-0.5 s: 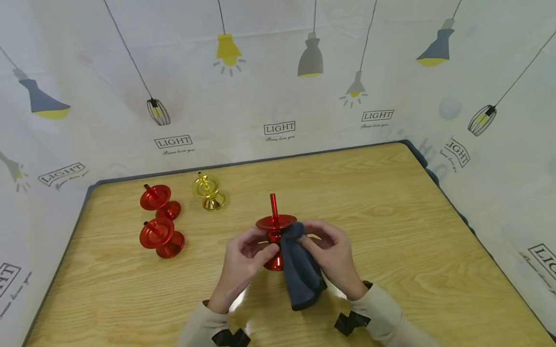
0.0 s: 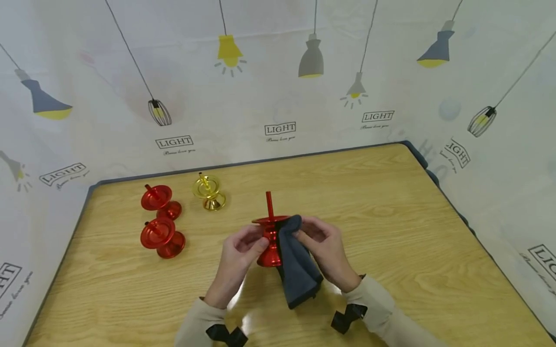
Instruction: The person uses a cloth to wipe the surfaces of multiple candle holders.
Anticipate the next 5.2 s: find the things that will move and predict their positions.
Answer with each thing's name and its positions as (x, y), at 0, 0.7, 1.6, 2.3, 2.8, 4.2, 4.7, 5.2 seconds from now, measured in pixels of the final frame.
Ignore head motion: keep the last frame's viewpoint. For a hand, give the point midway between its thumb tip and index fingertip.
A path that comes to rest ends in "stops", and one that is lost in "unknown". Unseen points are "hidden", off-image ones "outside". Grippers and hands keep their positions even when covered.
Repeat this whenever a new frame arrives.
red candle holder: (271, 234) (269, 231) (275, 236) (282, 196) (280, 189) stops
gold candle holder: (210, 193) (210, 193) (210, 193) (210, 193) (210, 193) (286, 228) (290, 243) (287, 268)
dark blue cloth: (298, 263) (295, 258) (302, 262) (352, 253) (342, 252) (329, 243) (318, 261) (316, 283)
left hand: (271, 232) (271, 228) (279, 229) (284, 191) (270, 194) (287, 227) (293, 244) (286, 265)
right hand: (292, 225) (291, 222) (299, 221) (362, 222) (348, 220) (340, 213) (318, 223) (311, 242)

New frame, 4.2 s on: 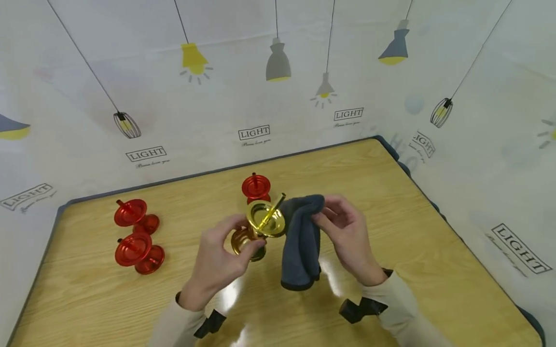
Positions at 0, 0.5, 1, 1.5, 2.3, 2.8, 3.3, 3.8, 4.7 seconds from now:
gold candle holder: (258, 229) (263, 244) (262, 269) (266, 246) (264, 253) (265, 244) (260, 253) stops
dark blue cloth: (301, 241) (293, 259) (292, 281) (291, 261) stops
left hand: (262, 229) (269, 245) (263, 266) (272, 246) (270, 247) (270, 244) (265, 247) (271, 255) (271, 251)
right hand: (310, 210) (292, 222) (286, 242) (293, 228) stops

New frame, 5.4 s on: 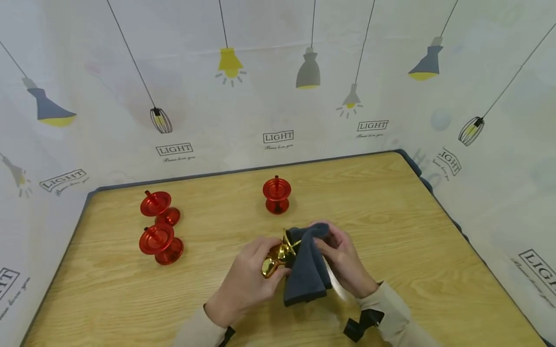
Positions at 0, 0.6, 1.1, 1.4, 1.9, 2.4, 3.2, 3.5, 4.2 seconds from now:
gold candle holder: (282, 253) (280, 266) (285, 254) (285, 263) (287, 263) (285, 261) (288, 255) (288, 266) (287, 255)
dark blue cloth: (307, 265) (311, 274) (311, 266) (316, 275) (318, 273) (317, 271) (315, 265) (320, 275) (311, 267)

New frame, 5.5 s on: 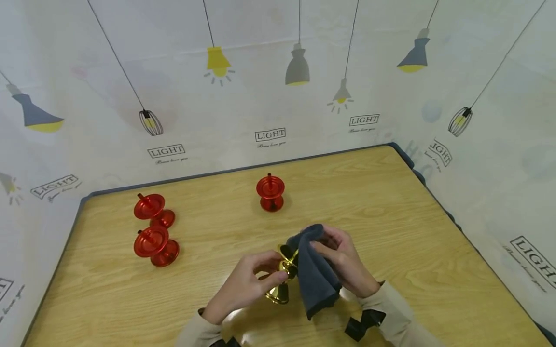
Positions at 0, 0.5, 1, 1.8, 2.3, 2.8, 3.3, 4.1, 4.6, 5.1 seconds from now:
gold candle holder: (283, 269) (278, 253) (282, 258) (279, 259) (283, 254) (281, 256) (279, 253) (281, 250) (274, 253) (276, 253)
dark blue cloth: (315, 271) (308, 259) (305, 264) (303, 268) (305, 262) (305, 266) (300, 259) (302, 256) (298, 263) (297, 258)
left hand: (290, 263) (279, 249) (286, 251) (284, 252) (284, 251) stops
right hand: (305, 234) (308, 232) (298, 238) (297, 238) (299, 236) (300, 235) (293, 232) (295, 228) (293, 230) (291, 233)

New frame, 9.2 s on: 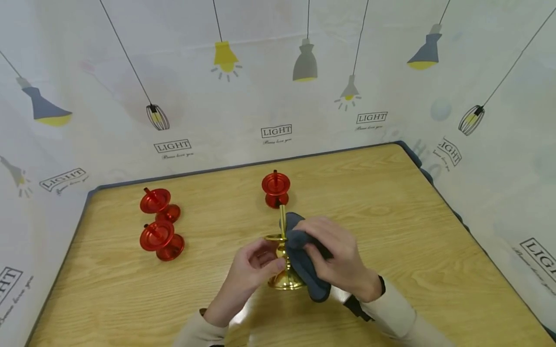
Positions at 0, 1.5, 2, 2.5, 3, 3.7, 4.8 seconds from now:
gold candle holder: (284, 253) (287, 253) (285, 256) (288, 251) (283, 258) (279, 240) (281, 247)
dark blue cloth: (305, 258) (309, 257) (307, 264) (307, 255) (308, 268) (303, 281) (302, 286)
left hand: (287, 248) (289, 247) (291, 248) (291, 246) (287, 252) (281, 234) (284, 241)
right hand: (298, 232) (302, 228) (300, 235) (301, 232) (303, 235) (307, 244) (303, 247)

